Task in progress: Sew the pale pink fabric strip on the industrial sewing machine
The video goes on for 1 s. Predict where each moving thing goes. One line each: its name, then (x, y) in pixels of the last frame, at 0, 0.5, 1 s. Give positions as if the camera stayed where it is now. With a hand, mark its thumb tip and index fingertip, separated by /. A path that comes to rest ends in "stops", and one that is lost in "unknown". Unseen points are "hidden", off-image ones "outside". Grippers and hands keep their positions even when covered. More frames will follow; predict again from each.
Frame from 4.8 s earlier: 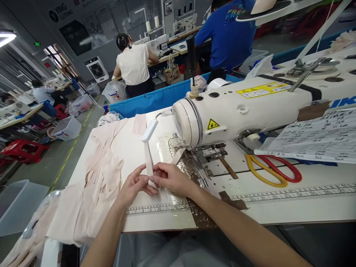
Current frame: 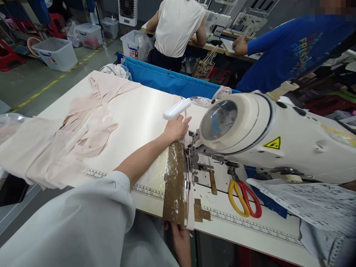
left hand: (187, 125)/(189, 117) (185, 126)/(186, 119) (188, 131)/(188, 132)

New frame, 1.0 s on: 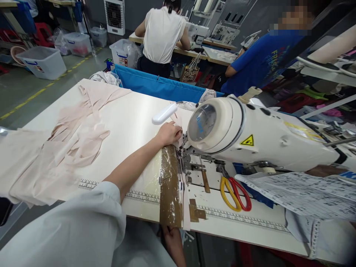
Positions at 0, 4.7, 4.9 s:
left hand: (179, 133)/(179, 133) (164, 184)/(168, 176) (162, 185)/(164, 174)
right hand: (160, 217)/(160, 231) outside outside

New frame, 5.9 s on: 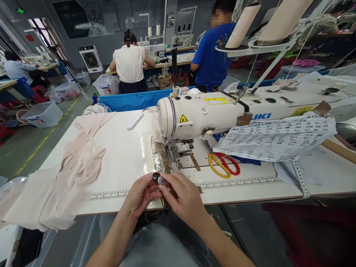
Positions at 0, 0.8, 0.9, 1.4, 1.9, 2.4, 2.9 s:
dark metal bobbin case: (156, 177) (160, 179) (163, 181) (166, 189) (157, 182) (154, 187) (155, 195)
bobbin wound with pale thread: (161, 180) (161, 180) (164, 182) (167, 189) (157, 182) (155, 187) (155, 195)
left hand: (155, 175)/(160, 176) (163, 179)/(163, 174) (163, 178)/(166, 176) (169, 187)/(169, 184) (160, 183)/(160, 180) (156, 187)/(157, 183) (153, 196)/(154, 191)
right hand: (163, 184)/(160, 175) (168, 184)/(168, 187) (169, 183)/(168, 189) (177, 169)/(175, 174) (171, 188)/(168, 195) (179, 182)/(179, 190) (222, 169)/(220, 180)

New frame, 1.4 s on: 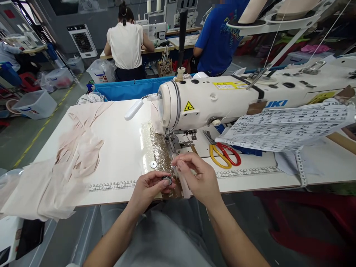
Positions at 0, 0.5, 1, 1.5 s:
dark metal bobbin case: (167, 181) (157, 174) (155, 179) (155, 187)
bobbin wound with pale thread: (168, 181) (158, 174) (155, 179) (156, 187)
left hand: (171, 180)/(170, 176) (161, 176)/(161, 172) (157, 179)/(158, 175) (154, 189)/(155, 183)
right hand: (180, 161)/(177, 166) (173, 181)/(170, 189) (181, 175)/(182, 183) (234, 162)/(230, 174)

